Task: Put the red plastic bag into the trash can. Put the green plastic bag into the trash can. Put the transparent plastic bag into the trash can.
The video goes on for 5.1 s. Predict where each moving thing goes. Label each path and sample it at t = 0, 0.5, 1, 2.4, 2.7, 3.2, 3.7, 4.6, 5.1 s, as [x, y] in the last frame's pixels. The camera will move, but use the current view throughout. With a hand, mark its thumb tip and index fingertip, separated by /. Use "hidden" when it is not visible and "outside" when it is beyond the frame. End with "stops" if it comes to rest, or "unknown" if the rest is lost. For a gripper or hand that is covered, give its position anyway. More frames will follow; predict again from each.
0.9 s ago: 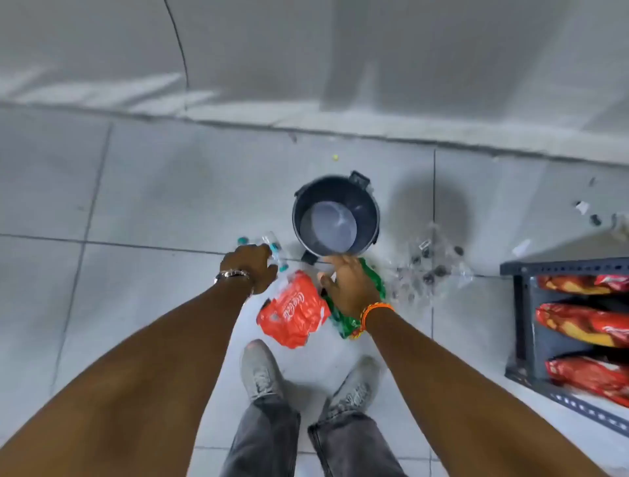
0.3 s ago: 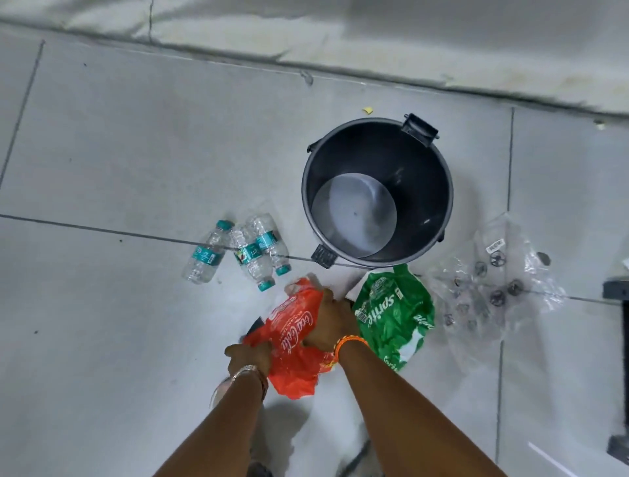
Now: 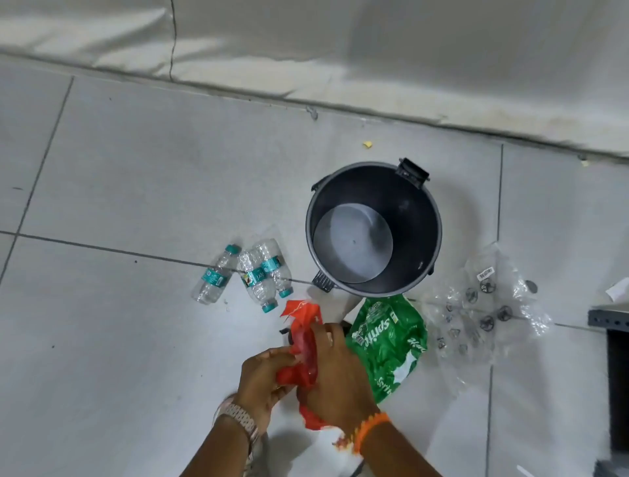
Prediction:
red Coca-Cola plastic bag: [303, 362] [344, 233] [330, 263] [330, 263] [330, 263] [330, 263] hidden hidden hidden
green Sprite plastic bag: [387, 341] [387, 341] [383, 341] [362, 229] [368, 227] stops
transparent plastic bag: [482, 315] [482, 315] [482, 315] [482, 315] [484, 302] [428, 323] [426, 180] [380, 239] [380, 239]
small clear bottle with teal label: [274, 267] [274, 267] [274, 267] [274, 267] [274, 267] [274, 267] [274, 267] [274, 267] [268, 252]
left hand: [300, 356]/[297, 352] [322, 241]/[305, 228] [318, 240]/[311, 220] [317, 242]/[313, 222] [316, 240]/[314, 221] [311, 239]/[309, 222] [315, 242]/[312, 225] [317, 230]/[293, 202] [182, 291]/[179, 289]
right hand: [299, 389]/[307, 323] [357, 265]/[372, 247] [344, 342]/[389, 308] [368, 219]/[376, 213] [451, 299]/[487, 290] [434, 311]/[447, 305] [443, 225]/[443, 164] unknown

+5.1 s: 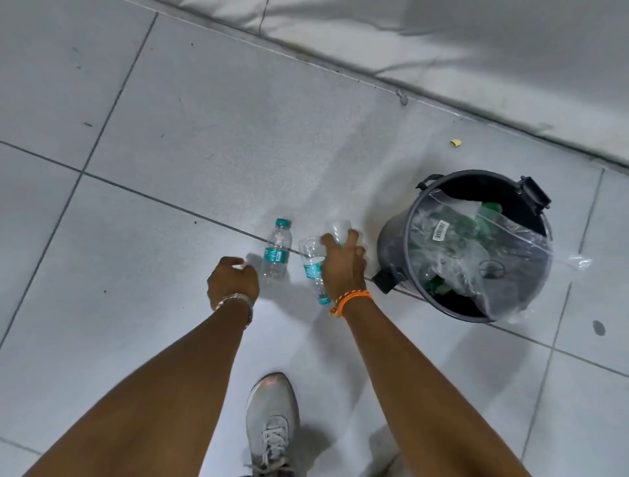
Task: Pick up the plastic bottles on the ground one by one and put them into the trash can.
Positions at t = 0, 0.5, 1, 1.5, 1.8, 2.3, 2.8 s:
small clear bottle with teal label: [277, 251] [277, 251] [295, 244] [261, 236] [405, 189] [465, 242] [461, 255]
small clear bottle with teal label: [314, 269] [314, 269] [314, 269] [337, 251] [355, 305] [627, 318] [508, 247]
small clear bottle with teal label: [342, 241] [468, 242] [471, 250] stops
left hand: [248, 264]/[243, 261] [263, 296]/[256, 293] [304, 231]/[272, 247] [269, 231]/[249, 241] [420, 190]/[379, 154] [448, 242]/[431, 197] [415, 245]/[403, 209]
right hand: [335, 263]/[325, 240] [447, 256]/[465, 243] [323, 286]/[324, 275] [331, 272]/[327, 242] [333, 319]/[328, 291] [577, 327]/[617, 291] [485, 274]/[512, 244]

